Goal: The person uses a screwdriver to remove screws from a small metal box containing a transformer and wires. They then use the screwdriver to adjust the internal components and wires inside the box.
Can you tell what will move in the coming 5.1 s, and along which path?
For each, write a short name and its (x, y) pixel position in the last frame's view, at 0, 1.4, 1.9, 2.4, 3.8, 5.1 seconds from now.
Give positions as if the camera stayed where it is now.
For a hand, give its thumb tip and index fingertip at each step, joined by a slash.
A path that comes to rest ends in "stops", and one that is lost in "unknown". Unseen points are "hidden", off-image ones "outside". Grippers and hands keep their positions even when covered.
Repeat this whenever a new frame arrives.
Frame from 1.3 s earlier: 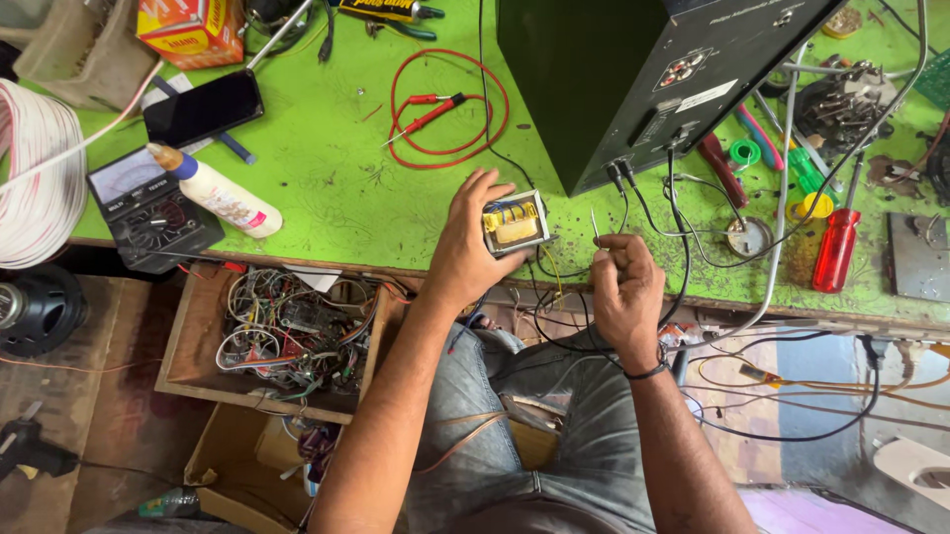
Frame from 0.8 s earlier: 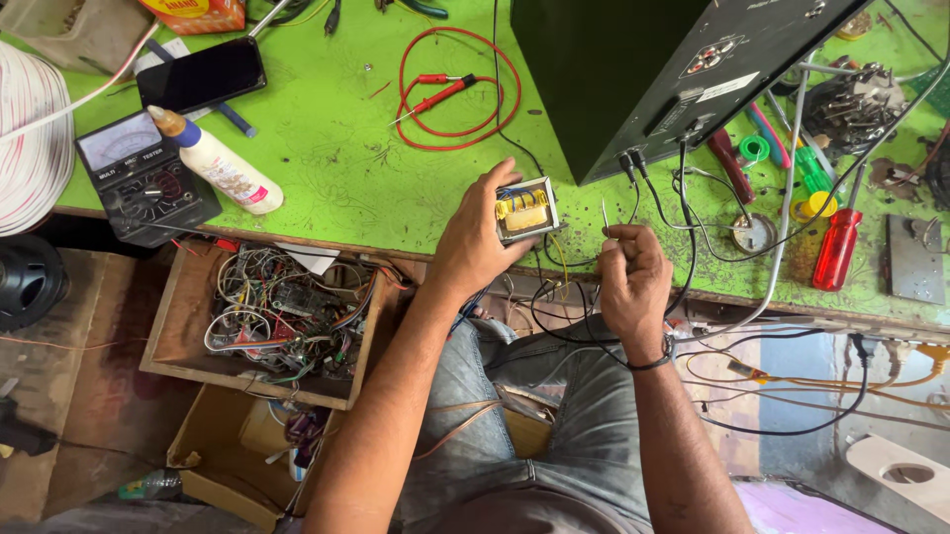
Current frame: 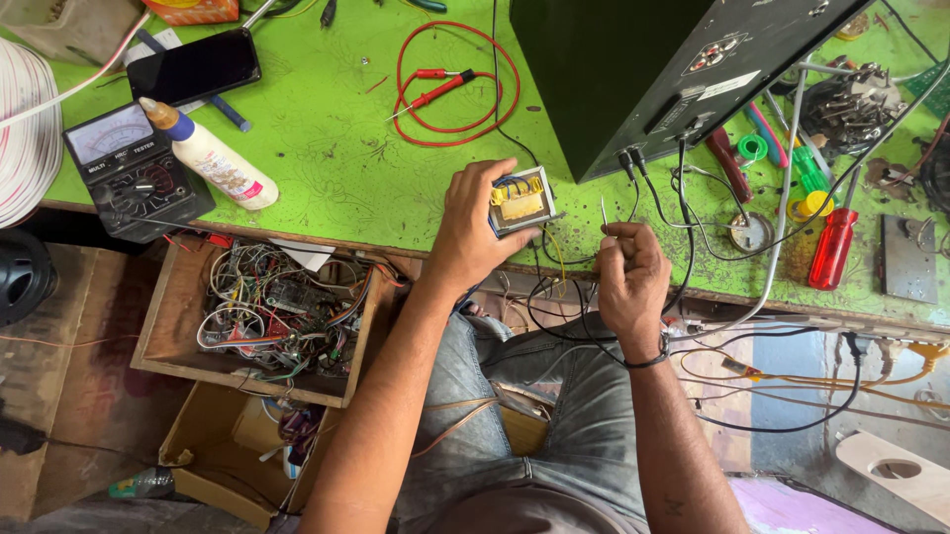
small metal-framed transformer with wires: (520, 202) (522, 205) (489, 183) (499, 188) (506, 216) (499, 237)
small pink-handled screwdriver: (609, 236) (606, 236) (619, 248) (548, 217) hidden (539, 289)
left hand: (535, 235)/(510, 158) (545, 238)/(509, 172) (494, 184)/(479, 147) (523, 219)/(502, 149) (516, 202)/(504, 179) (512, 201)/(515, 204)
right hand: (612, 239)/(607, 233) (609, 239)/(605, 231) (588, 230)/(604, 232) (526, 214)/(542, 205) (514, 246)/(539, 216) (498, 277)/(522, 247)

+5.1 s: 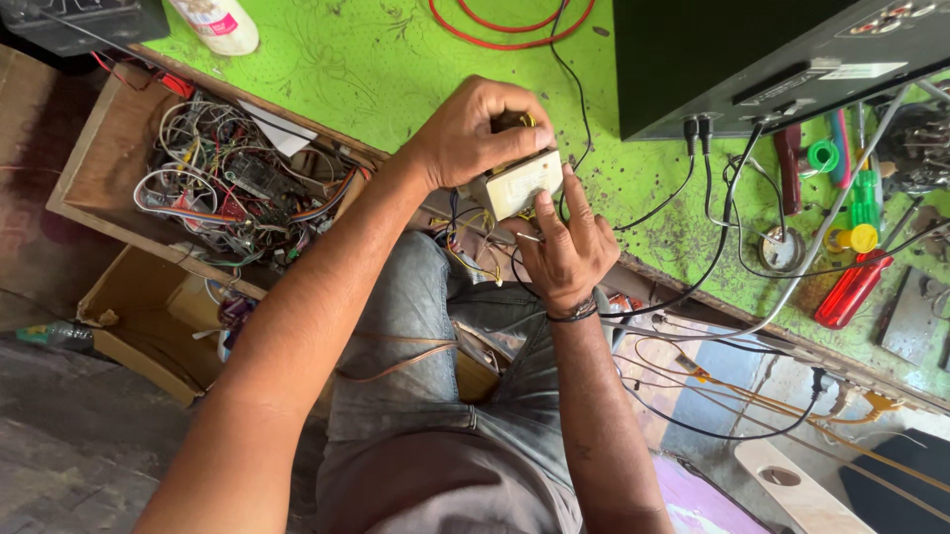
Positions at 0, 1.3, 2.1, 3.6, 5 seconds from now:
small pink-handled screwdriver: (543, 245) (555, 250) (651, 211) (601, 242) (587, 252)
left hand: (549, 136)/(548, 142) (558, 126)/(549, 136) stops
right hand: (502, 219)/(540, 193) (501, 220)/(559, 205) (647, 201)/(654, 178) (565, 212)/(581, 217) (557, 217)/(572, 222)

